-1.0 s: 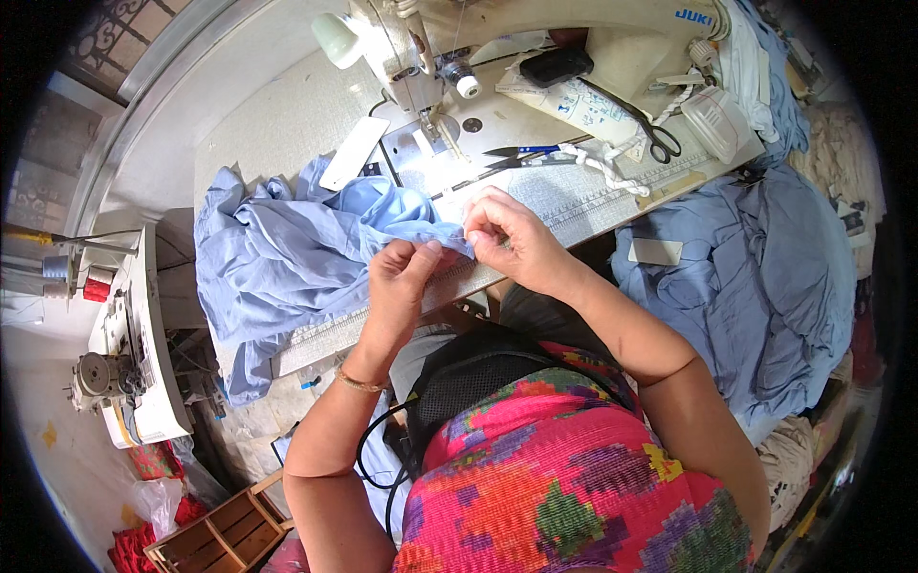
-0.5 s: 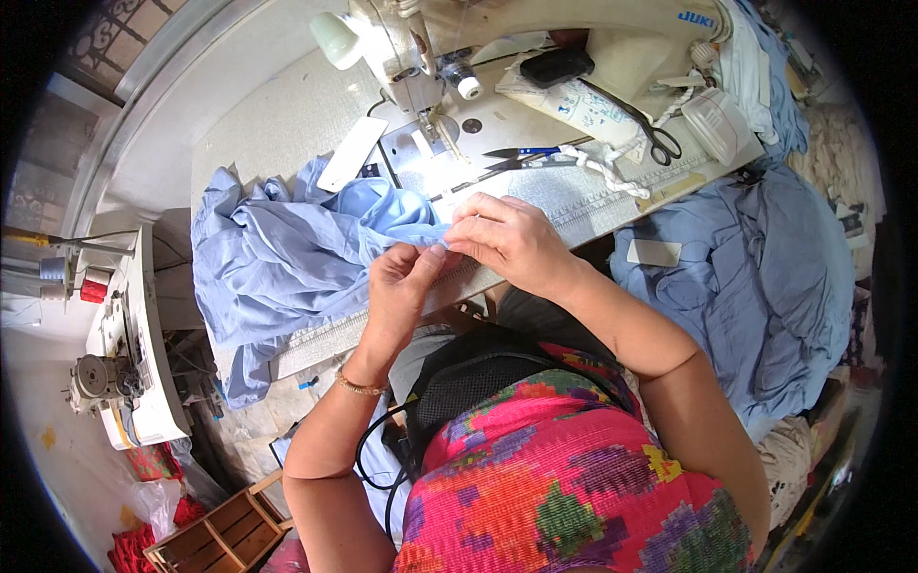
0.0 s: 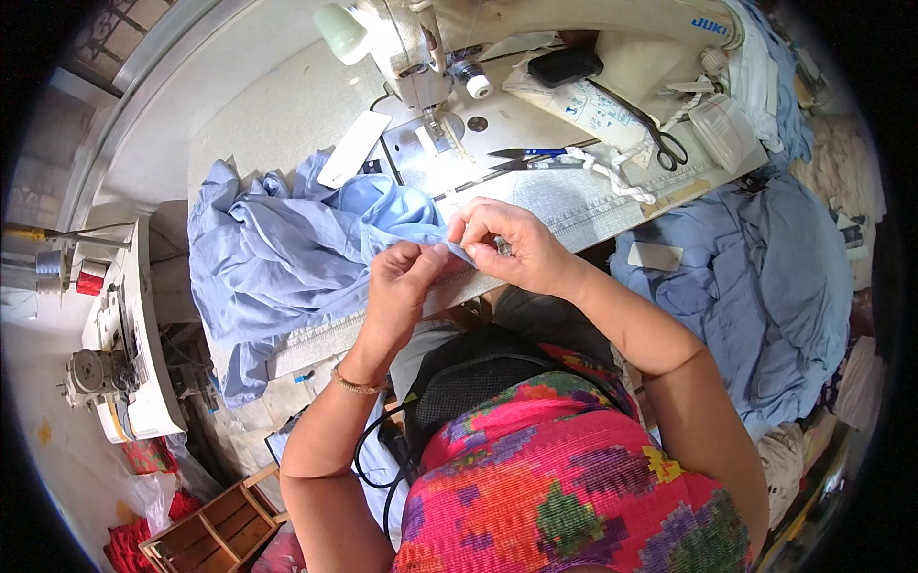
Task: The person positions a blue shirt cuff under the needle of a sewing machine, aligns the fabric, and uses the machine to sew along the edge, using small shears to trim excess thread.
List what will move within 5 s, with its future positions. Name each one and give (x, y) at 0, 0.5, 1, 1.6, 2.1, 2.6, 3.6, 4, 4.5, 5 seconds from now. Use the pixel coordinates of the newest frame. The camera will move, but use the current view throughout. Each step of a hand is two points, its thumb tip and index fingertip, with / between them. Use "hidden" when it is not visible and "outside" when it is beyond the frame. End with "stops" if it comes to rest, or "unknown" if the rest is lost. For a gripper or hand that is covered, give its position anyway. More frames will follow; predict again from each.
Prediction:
left hand: (438, 250)/(443, 264) (430, 240)/(435, 253) (441, 248)/(440, 252) (444, 222)/(447, 240) (452, 232)/(456, 235) (451, 238)/(457, 234) (448, 240)/(449, 224) (452, 242)/(453, 227) (446, 241)/(449, 224) (445, 240)/(451, 226)
right hand: (471, 255)/(472, 247) (500, 224)/(496, 213) (466, 240)/(461, 225) (478, 227)/(476, 224) (465, 227)/(464, 224) (466, 235)/(467, 224) (479, 230)/(483, 222) (466, 232)/(471, 225) (477, 224)/(484, 218) (463, 246)/(462, 235)

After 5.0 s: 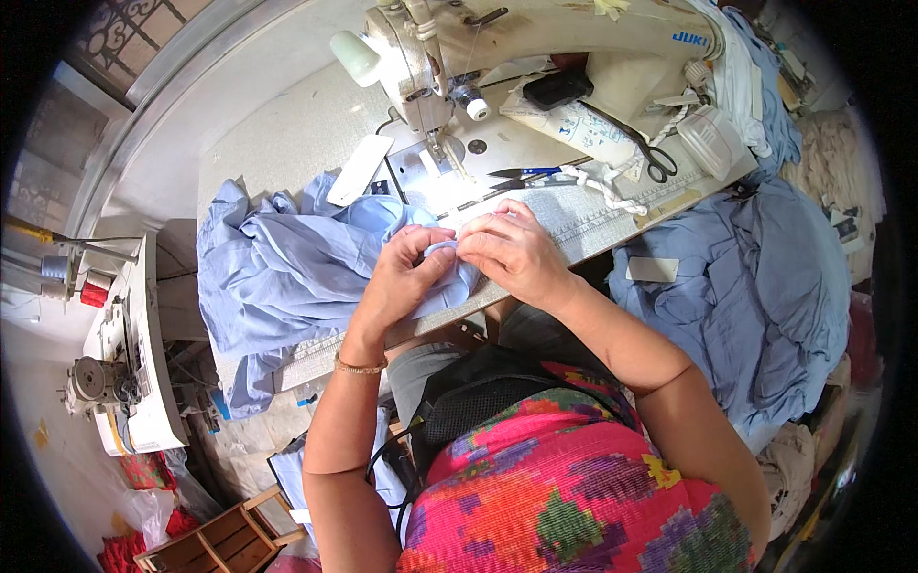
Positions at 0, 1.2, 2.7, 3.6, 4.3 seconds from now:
left hand: (448, 256)/(454, 243) (451, 259)/(453, 245) (451, 260)/(450, 248) (445, 260)/(445, 252) (469, 278)/(477, 284)
right hand: (466, 261)/(465, 250) (466, 253)/(469, 245) (480, 249)/(479, 236) (517, 207)/(517, 203) (477, 264)/(475, 251)

